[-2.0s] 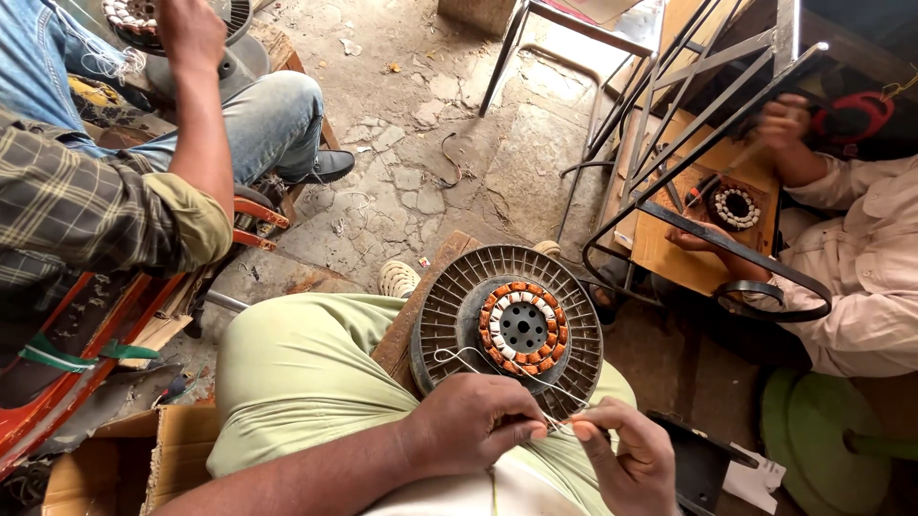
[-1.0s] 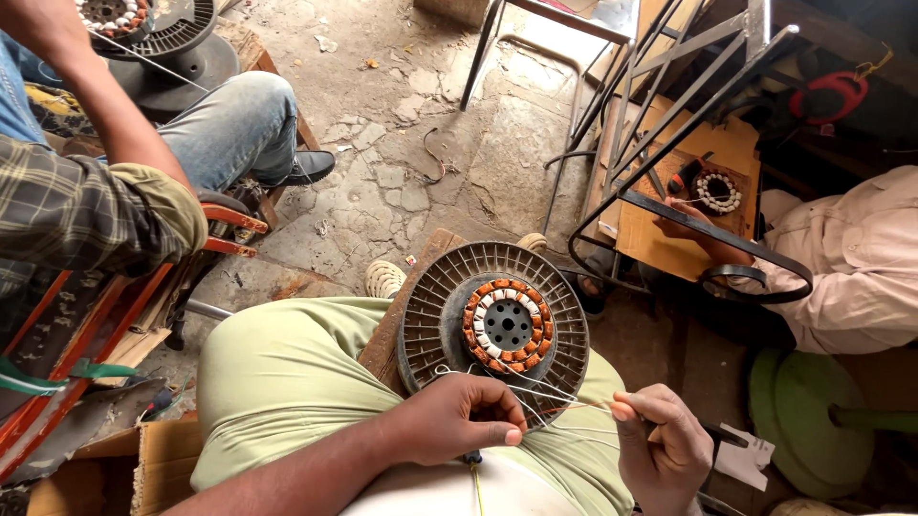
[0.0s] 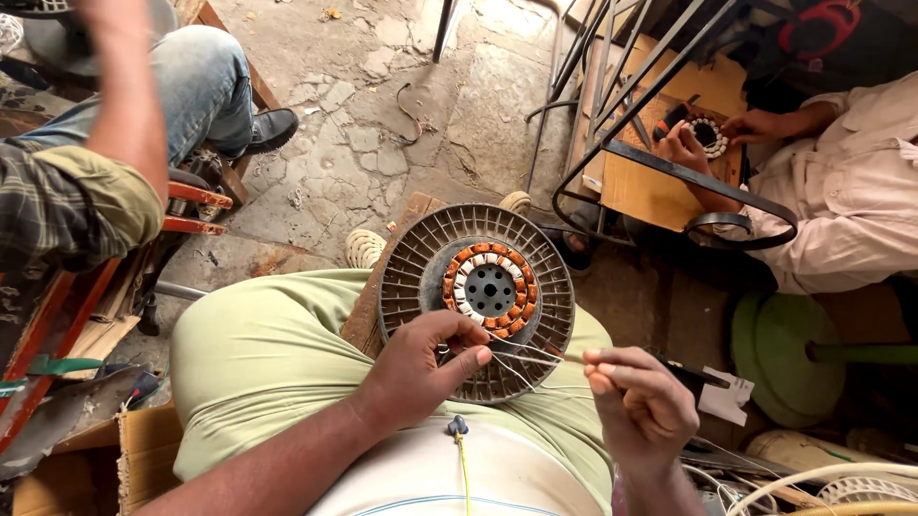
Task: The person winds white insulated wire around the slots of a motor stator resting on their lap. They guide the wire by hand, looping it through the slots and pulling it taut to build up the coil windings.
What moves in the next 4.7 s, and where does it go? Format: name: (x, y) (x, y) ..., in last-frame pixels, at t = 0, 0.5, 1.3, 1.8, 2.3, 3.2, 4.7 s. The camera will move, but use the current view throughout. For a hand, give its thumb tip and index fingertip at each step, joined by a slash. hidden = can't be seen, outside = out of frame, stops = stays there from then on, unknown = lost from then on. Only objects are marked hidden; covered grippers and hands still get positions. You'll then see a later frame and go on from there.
white insulated wire: (528, 367) (522, 346) (515, 342) (514, 341) (512, 342) (481, 275) (486, 279)
left hand: (486, 355)/(481, 342) (488, 375)/(485, 345) (486, 390)/(479, 362) stops
right hand: (593, 375)/(606, 368) (555, 335)/(565, 328) (538, 309)/(550, 313) (539, 294)/(548, 295) (529, 262)/(534, 261) (489, 290)/(492, 273) (490, 291)/(486, 272)

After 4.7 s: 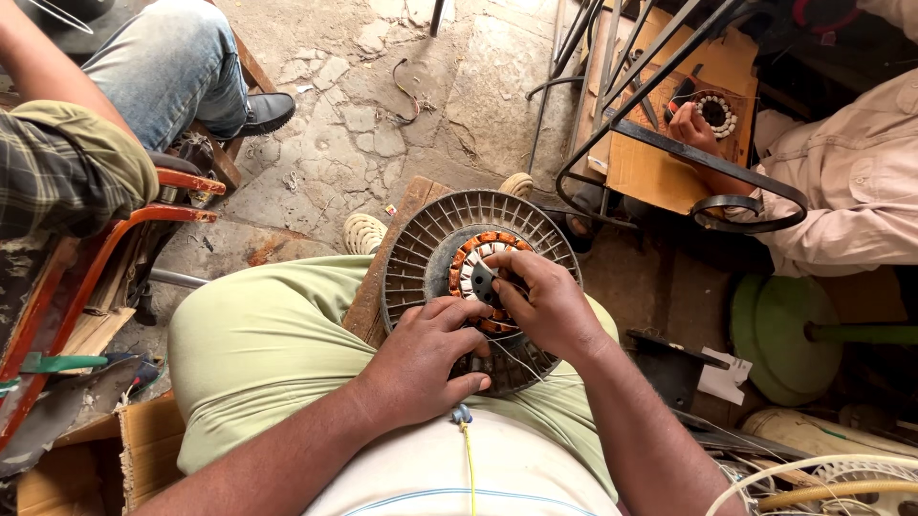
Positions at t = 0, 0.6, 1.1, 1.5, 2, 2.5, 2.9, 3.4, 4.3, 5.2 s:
white insulated wire: (491, 272) (529, 297) (534, 301) (533, 297) (533, 298) (532, 308) (530, 309) (543, 333) (511, 332) (501, 340)
left hand: (485, 388)/(478, 359) (486, 389)/(477, 359) (486, 389)/(478, 360) (487, 389)/(480, 360) (488, 388)/(480, 358) (484, 380)/(481, 347) (483, 371)/(480, 344) (491, 320)/(508, 289) (482, 325)/(489, 311) (480, 336)/(471, 329)
right hand: (494, 284)/(490, 265) (507, 300)/(504, 289) (512, 303)/(509, 293) (509, 304)/(510, 296) (510, 305)/(510, 293) (506, 305)/(512, 296) (508, 304)/(515, 293) (514, 319)/(517, 303) (504, 334)/(503, 314) (490, 339)/(494, 321)

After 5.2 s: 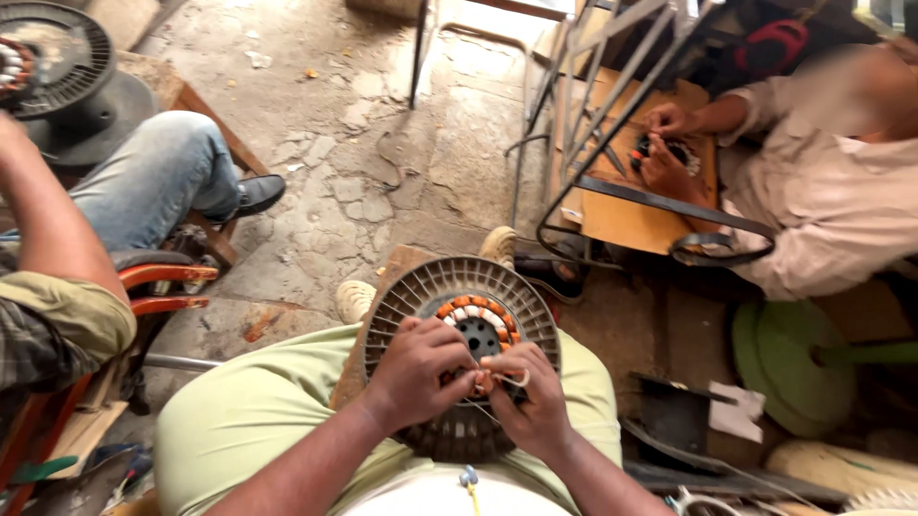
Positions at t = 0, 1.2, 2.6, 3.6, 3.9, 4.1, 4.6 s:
white insulated wire: (495, 378) (434, 332) (445, 343) stops
left hand: (474, 377)/(465, 371) (478, 350)/(465, 347) stops
right hand: (484, 378)/(485, 361) (499, 394)/(505, 362) (474, 399)/(481, 388) (466, 403)/(473, 403) (463, 403)/(471, 403) (470, 391)/(470, 394) (484, 389)/(492, 376)

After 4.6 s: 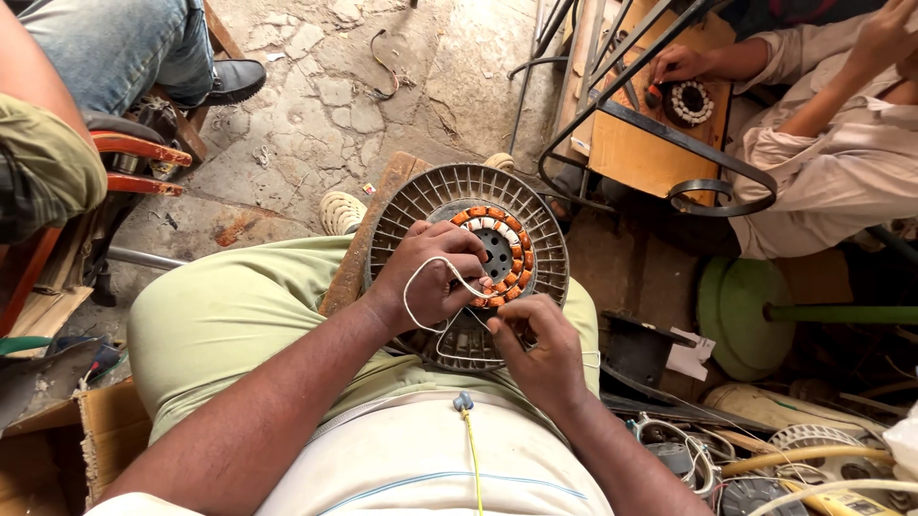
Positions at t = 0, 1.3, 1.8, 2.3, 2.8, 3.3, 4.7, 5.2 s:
white insulated wire: (456, 277) (445, 332) (492, 360) (519, 327) (528, 320) (526, 316) (533, 326) (525, 325)
right hand: (489, 324)/(499, 313) (499, 369)/(500, 361) (568, 407)/(567, 406) (682, 433)/(697, 432) (602, 333)/(614, 317) (557, 326)/(557, 323) (619, 364)/(621, 361) (731, 377)/(753, 371)

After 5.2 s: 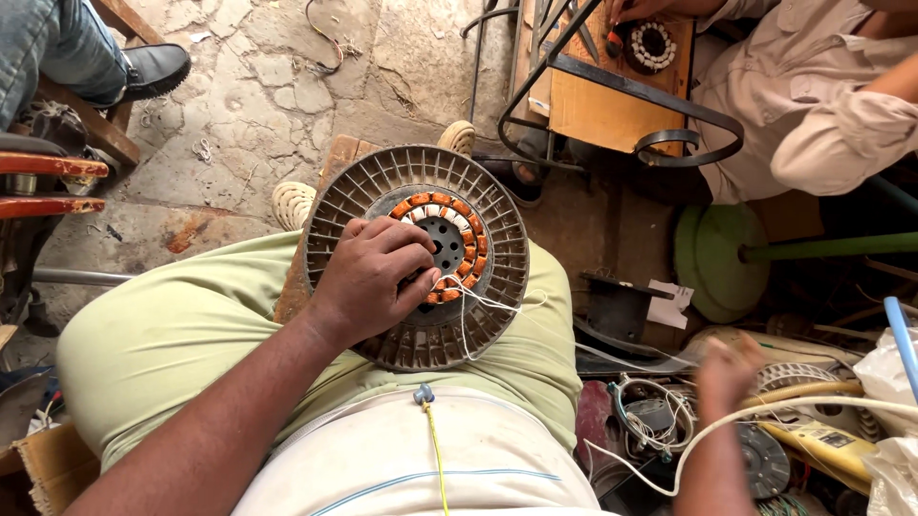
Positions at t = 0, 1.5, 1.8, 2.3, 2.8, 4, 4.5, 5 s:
white insulated wire: (502, 307) (532, 309) (485, 319) (499, 296) (505, 263) (558, 194) (531, 231) (481, 304)
left hand: (433, 276)/(427, 270) (430, 276)/(420, 269) (430, 272)/(427, 261) (481, 277)/(505, 198) (271, 217)/(180, 101) (320, 144)/(316, 121) (353, 285)/(358, 255) (325, 283)/(305, 238)
right hand: (712, 339)/(734, 331) (665, 187)/(647, 179) (595, 210)/(566, 218) (562, 423)/(563, 437) (697, 316)/(674, 325) (756, 224)/(742, 212) (668, 295)/(675, 280) (506, 314)/(509, 298)

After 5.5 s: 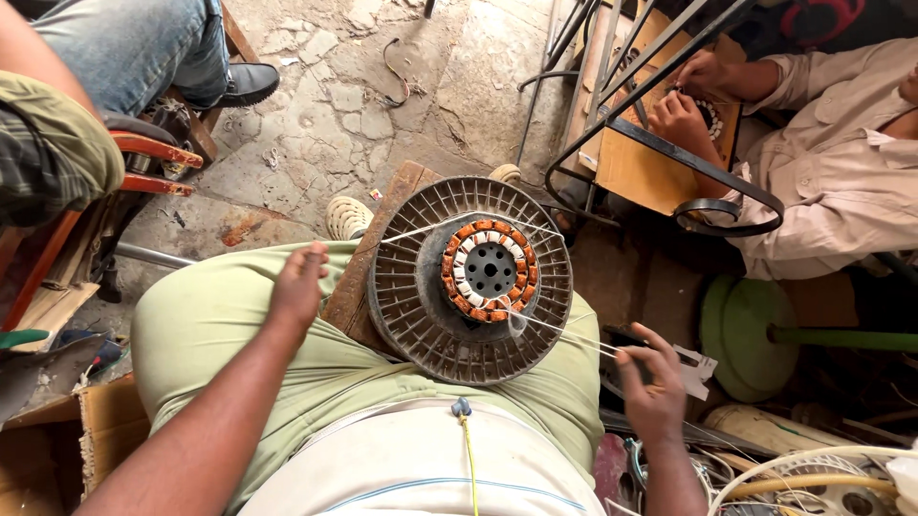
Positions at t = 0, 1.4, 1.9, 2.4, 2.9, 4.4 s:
white insulated wire: (552, 330) (507, 330) (498, 332) (492, 329) (491, 328) (483, 335)
left hand: (318, 246)/(326, 255) (357, 268)/(350, 265) (346, 259)/(330, 251) (465, 339)/(474, 297) (469, 339)/(483, 306) (458, 341)/(480, 299)
right hand: (622, 357)/(625, 353) (510, 353)/(510, 325) (505, 357)/(496, 337) (504, 358)/(491, 339) (503, 357)/(491, 338) (494, 352)/(482, 348)

